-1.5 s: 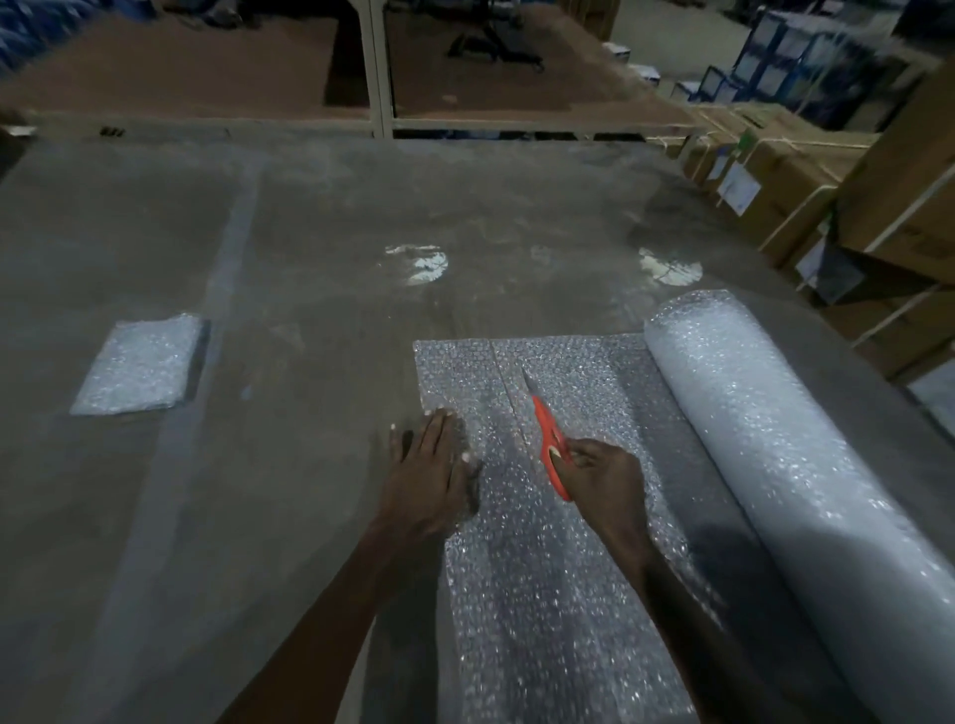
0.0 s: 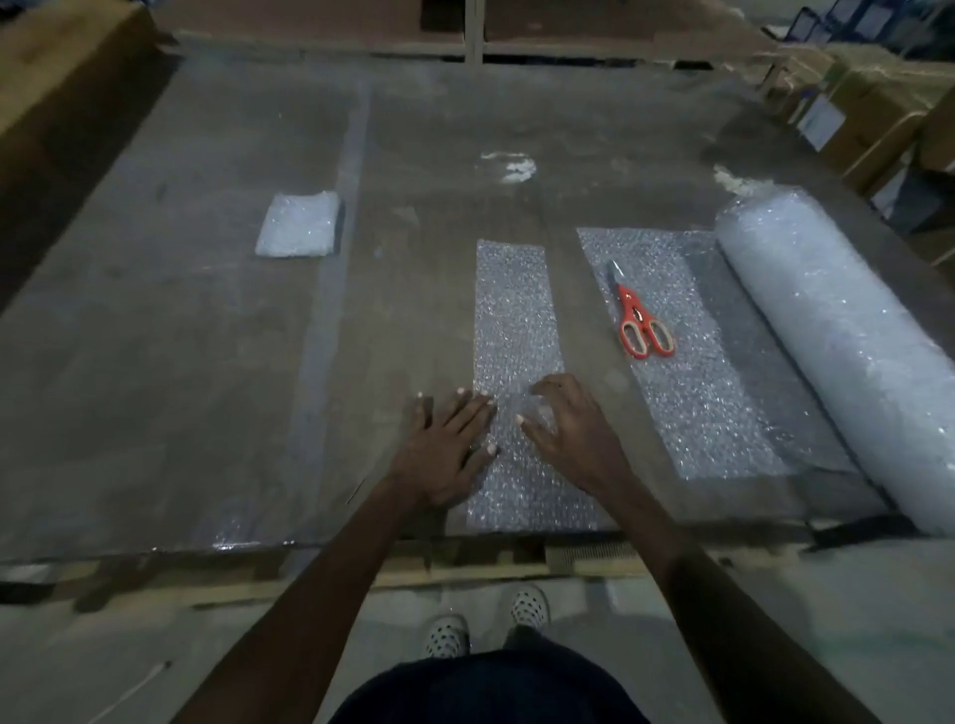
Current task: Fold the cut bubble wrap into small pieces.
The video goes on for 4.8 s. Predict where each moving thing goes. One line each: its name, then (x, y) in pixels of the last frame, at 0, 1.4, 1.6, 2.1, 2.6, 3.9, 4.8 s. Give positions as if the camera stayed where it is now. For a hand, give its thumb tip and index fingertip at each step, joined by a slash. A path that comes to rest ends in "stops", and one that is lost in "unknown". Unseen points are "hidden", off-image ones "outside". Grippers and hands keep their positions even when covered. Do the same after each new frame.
cut piece of bubble wrap: (519, 376) (522, 329) (518, 321) (513, 305) (514, 285) stops
left hand: (494, 445)/(491, 398) (485, 320)/(489, 313) (481, 296)/(481, 288) (484, 249)/(479, 252) (487, 264)/(488, 262) (483, 310)/(482, 297) (480, 264)/(475, 271)
right hand: (522, 418)/(529, 394) (563, 316)/(566, 309) (557, 292)/(558, 281) (553, 257)/(556, 248) (541, 259)/(544, 246) (528, 337)/(525, 337) (540, 263)/(550, 253)

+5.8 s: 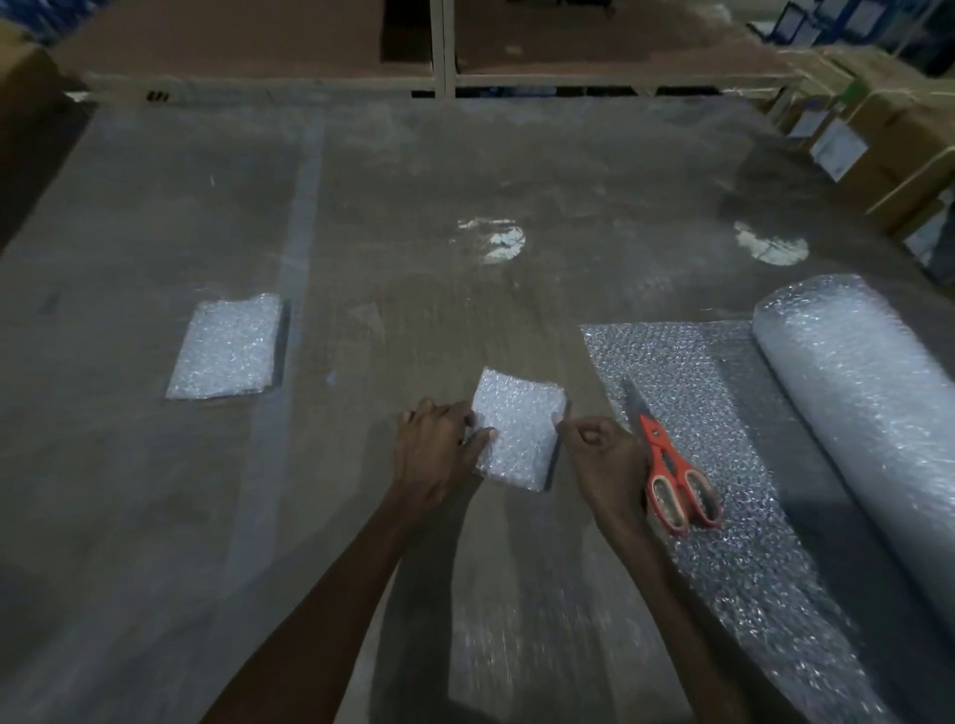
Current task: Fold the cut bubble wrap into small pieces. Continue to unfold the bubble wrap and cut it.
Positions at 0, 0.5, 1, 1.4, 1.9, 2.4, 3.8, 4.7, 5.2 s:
cut piece of bubble wrap: (518, 428) (522, 442) (504, 443) (409, 423) (236, 351) (232, 342) stops
roll of bubble wrap: (873, 418) (873, 418) (873, 418) (873, 418) (873, 418) (873, 418) (873, 418) (873, 418) outside
left hand: (492, 427)/(472, 422) (494, 451)/(466, 472) (483, 463)/(475, 426) (369, 432)/(364, 429) (194, 345)/(180, 347) (196, 329)/(183, 339) (223, 428)/(224, 381) (763, 542)/(706, 471) (788, 561)/(725, 461)
right hand: (559, 417)/(567, 432) (535, 432)/(531, 421) (521, 430)/(509, 408) (419, 411)/(428, 399) (260, 348)/(268, 341) (255, 333)/(267, 327) (299, 419)/(328, 373) (829, 544)/(821, 497) (910, 540)/outside

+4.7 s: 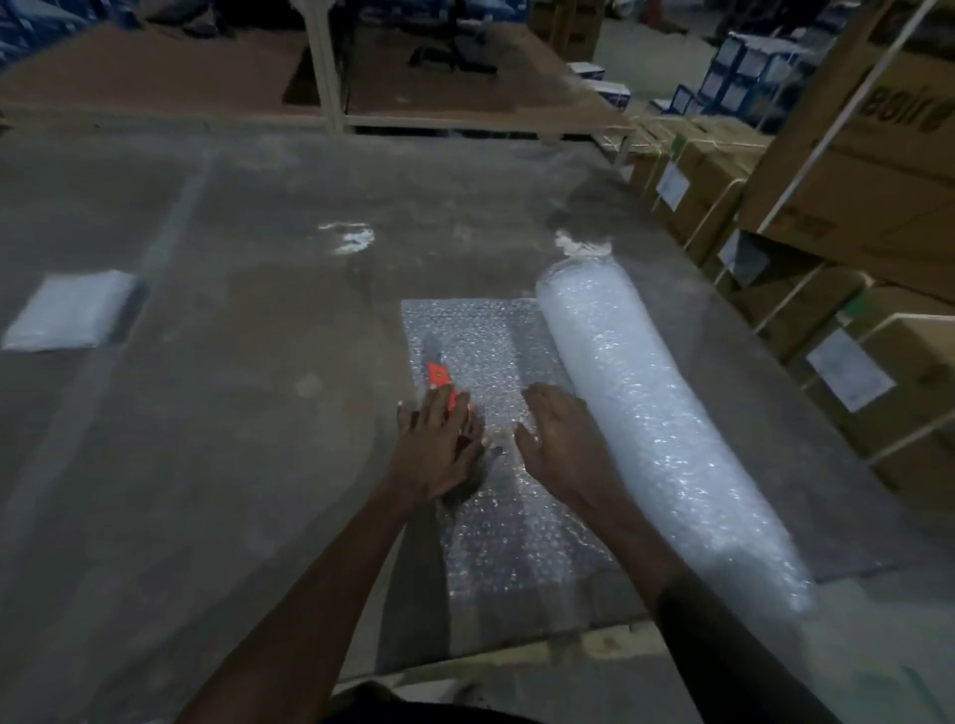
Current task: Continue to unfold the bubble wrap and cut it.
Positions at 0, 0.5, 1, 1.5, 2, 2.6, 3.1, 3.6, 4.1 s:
orange-handled scissors: (440, 379) (440, 379) (440, 379) (440, 379) (440, 379) (440, 379) (440, 379) (327, 396) (333, 389)
roll of bubble wrap: (654, 411) (649, 397) (563, 400) (565, 416) (619, 402) (637, 404) (653, 401) stops
left hand: (484, 436)/(464, 395) (508, 454)/(485, 389) (405, 457)/(395, 386) (427, 449)/(406, 387) (450, 459)/(422, 399) (444, 461)/(421, 402) (367, 429)/(341, 385) (325, 483)/(286, 422) (320, 480)/(277, 417)
right hand: (521, 428)/(529, 400) (600, 433)/(635, 347) (514, 429)/(554, 343) (526, 416)/(576, 346) (611, 389)/(615, 343) (607, 396)/(646, 338) (511, 380)/(545, 326) (314, 423)/(332, 426) (305, 393)/(316, 406)

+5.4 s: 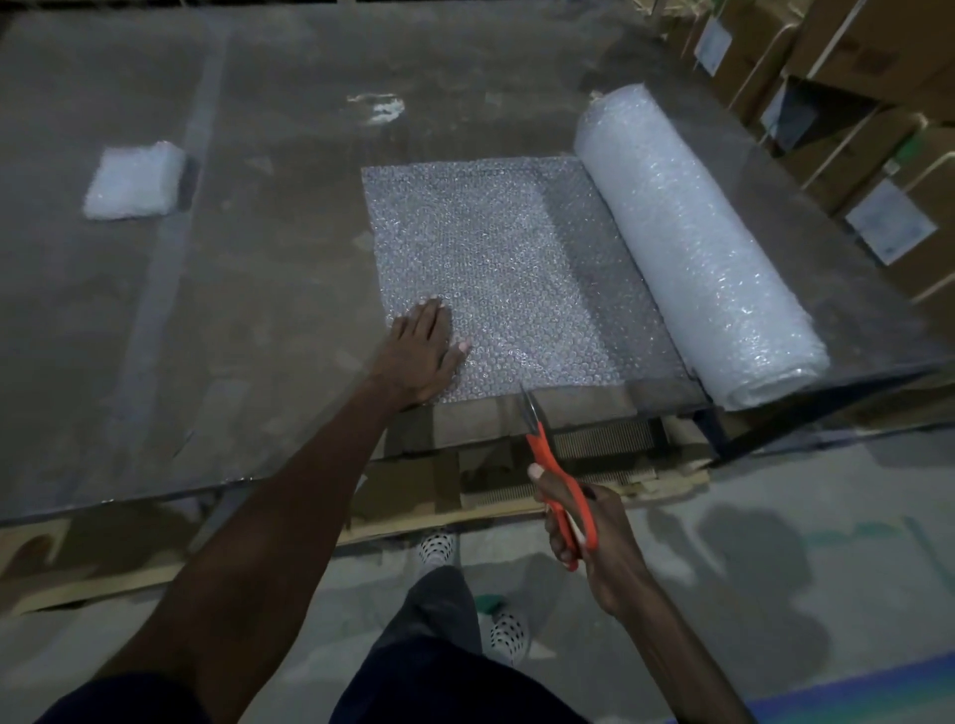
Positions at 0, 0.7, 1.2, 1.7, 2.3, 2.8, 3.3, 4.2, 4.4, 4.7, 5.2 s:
orange-handled scissors: (549, 467) (547, 441) (547, 443) (544, 438) (541, 428) (538, 422) (531, 407) (520, 377) (520, 376) (517, 369) (512, 361)
right hand: (529, 474)/(537, 507) (531, 452)/(535, 479) (526, 458)/(538, 479) (527, 446)/(530, 472) (521, 435)/(527, 462) (519, 431)/(527, 456) (511, 419)/(526, 440) (502, 381)/(514, 411) (502, 384)/(517, 409) (500, 374)/(512, 404) (495, 367)/(509, 396)

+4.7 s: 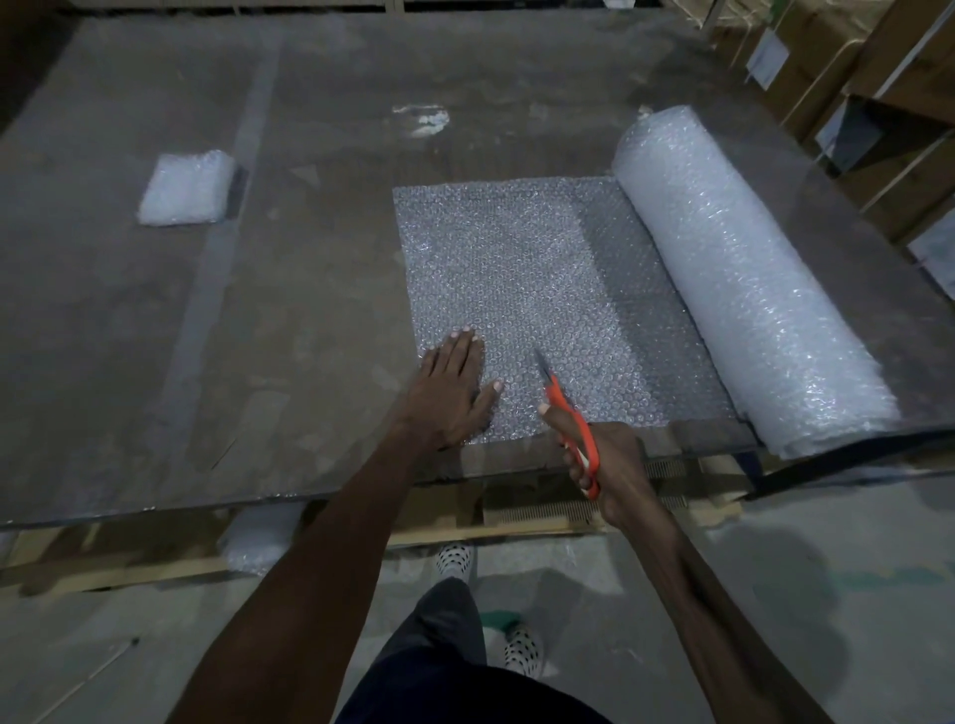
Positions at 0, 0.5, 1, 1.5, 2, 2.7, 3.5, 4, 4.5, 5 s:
orange-handled scissors: (564, 409) (559, 402) (554, 394) (551, 386) (544, 372) (541, 360) (537, 344) (535, 334) (533, 329) (530, 322)
left hand: (495, 382)/(474, 338) (492, 384)/(473, 339) (495, 362)/(476, 335) (489, 330)/(472, 298) (488, 332)/(473, 299) (489, 331)/(473, 298) (479, 296)/(462, 268) (469, 293)/(454, 263) stops
right hand: (541, 408)/(552, 439) (536, 400)/(549, 430) (531, 396)/(547, 424) (529, 389)/(546, 413) (525, 374)/(544, 405) (520, 362)/(533, 390) (518, 342)/(527, 378) (518, 338)/(533, 369) (515, 335)/(531, 364) (510, 329)/(526, 356)

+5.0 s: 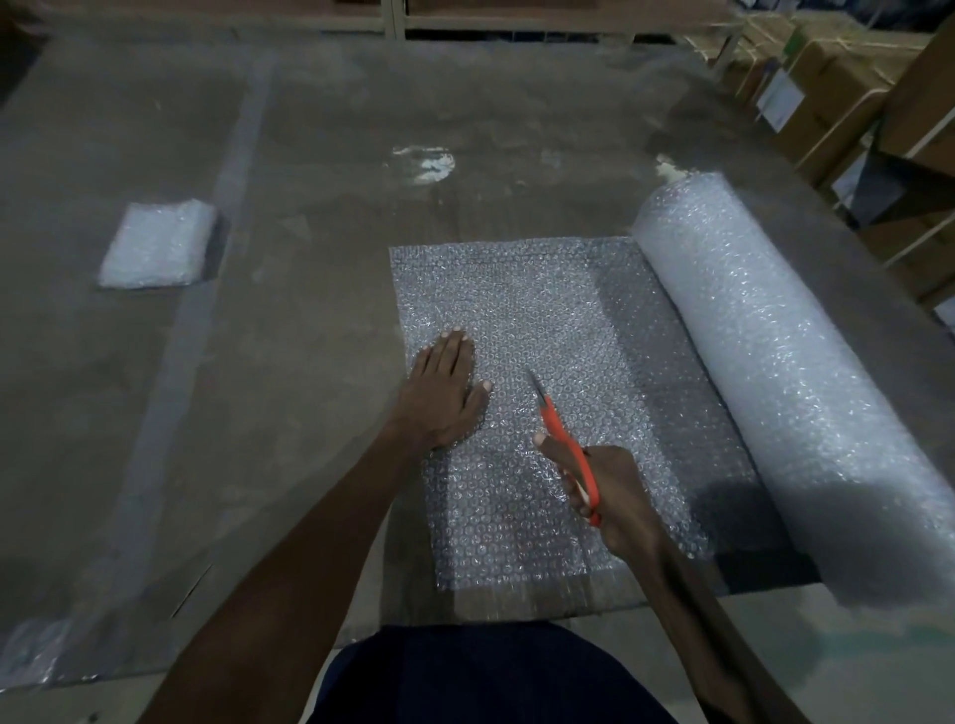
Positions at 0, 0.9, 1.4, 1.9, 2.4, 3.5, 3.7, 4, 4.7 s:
orange-handled scissors: (558, 433) (549, 410) (545, 400) (543, 392) (542, 386) (533, 366) (531, 359) (530, 357) (526, 351)
left hand: (484, 382)/(464, 339) (484, 380)/(464, 337) (482, 379)/(464, 334) (483, 379)/(464, 335) (484, 359)/(464, 324) (473, 334)/(457, 299) stops
right hand: (535, 442)/(553, 472) (528, 413)/(542, 446) (524, 403)/(540, 438) (524, 400)/(538, 430) (521, 390)/(533, 419) (513, 373)/(529, 399) (512, 361)/(527, 392) (510, 365)/(525, 392) (507, 355)/(519, 383)

